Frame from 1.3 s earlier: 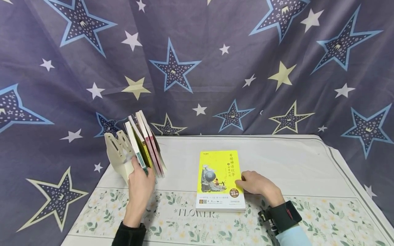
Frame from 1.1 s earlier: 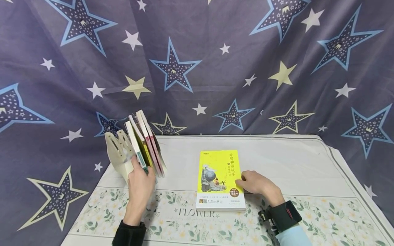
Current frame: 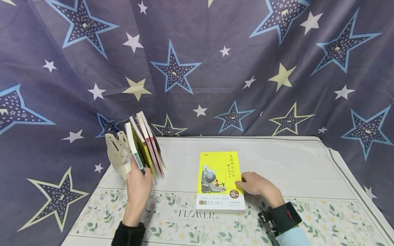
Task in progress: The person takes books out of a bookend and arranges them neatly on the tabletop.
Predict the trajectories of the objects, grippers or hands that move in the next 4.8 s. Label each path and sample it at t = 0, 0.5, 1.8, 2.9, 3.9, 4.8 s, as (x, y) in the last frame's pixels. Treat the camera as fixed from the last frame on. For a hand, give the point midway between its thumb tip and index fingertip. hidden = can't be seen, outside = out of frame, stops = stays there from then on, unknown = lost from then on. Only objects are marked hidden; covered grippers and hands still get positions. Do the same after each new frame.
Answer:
teal and white JINGDIAN fairy tale book: (136, 147) (135, 147) (133, 147) (129, 146) (127, 146) (126, 148)
left hand: (133, 159) (131, 160) (130, 159) (128, 160) (126, 162) (125, 164)

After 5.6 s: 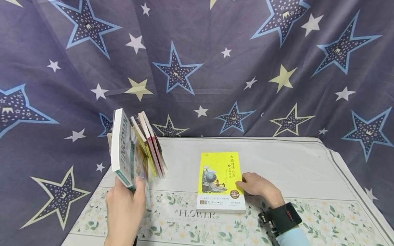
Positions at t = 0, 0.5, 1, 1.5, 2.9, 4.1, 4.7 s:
teal and white JINGDIAN fairy tale book: (128, 152) (130, 156) (134, 159) (138, 159) (161, 154) (180, 159) (185, 160)
left hand: (128, 172) (130, 176) (132, 180) (135, 177) (156, 172) (172, 169) (177, 166)

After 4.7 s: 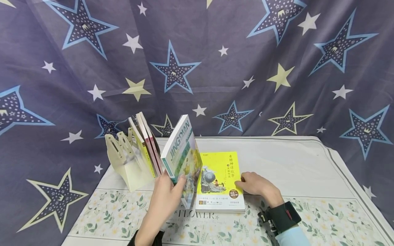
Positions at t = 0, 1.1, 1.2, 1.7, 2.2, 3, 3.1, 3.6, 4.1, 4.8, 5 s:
teal and white JINGDIAN fairy tale book: (183, 160) (192, 159) (193, 158) (192, 159) (195, 161) (199, 163) (200, 163) (201, 163) (203, 164) (207, 166) (209, 166)
left hand: (175, 166) (183, 163) (183, 163) (184, 163) (186, 163) (184, 158) (184, 159) (184, 159) (186, 158) (188, 158) (189, 157)
right hand: (230, 183) (223, 167) (218, 166) (202, 146) (202, 149) (208, 154) (209, 153) (212, 155) (216, 157) (219, 162) (221, 162)

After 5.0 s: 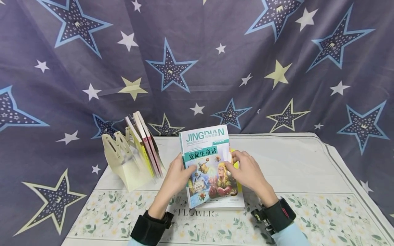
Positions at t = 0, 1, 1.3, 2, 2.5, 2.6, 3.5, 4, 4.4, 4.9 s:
teal and white JINGDIAN fairy tale book: (207, 165) (213, 167) (214, 167) (216, 170) (217, 170) (217, 170) (218, 174) stops
left hand: (188, 156) (189, 158) (188, 156) (186, 158) (189, 160) (191, 161) (192, 171) stops
right hand: (220, 160) (225, 164) (226, 166) (229, 168) (230, 168) (230, 168) (230, 172) (230, 173) stops

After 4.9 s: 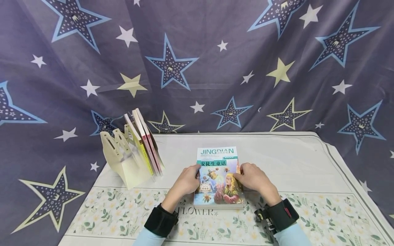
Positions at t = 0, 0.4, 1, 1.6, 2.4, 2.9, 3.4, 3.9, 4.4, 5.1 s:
left hand: (193, 171) (193, 171) (193, 172) (193, 173) (161, 173) (142, 166) (139, 155) stops

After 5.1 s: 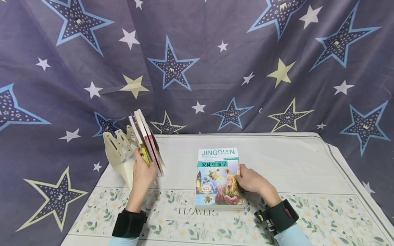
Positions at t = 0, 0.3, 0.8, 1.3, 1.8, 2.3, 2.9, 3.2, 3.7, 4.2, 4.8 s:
thin book with yellow spine: (141, 141) (141, 142) (140, 143) (139, 144) (138, 145) (138, 144) (137, 144) (135, 144) (134, 144) (134, 146) (134, 147)
left hand: (138, 154) (138, 155) (139, 155) (137, 154) (136, 156) (135, 156) (133, 157) (132, 157) (131, 158) (131, 158) (130, 161)

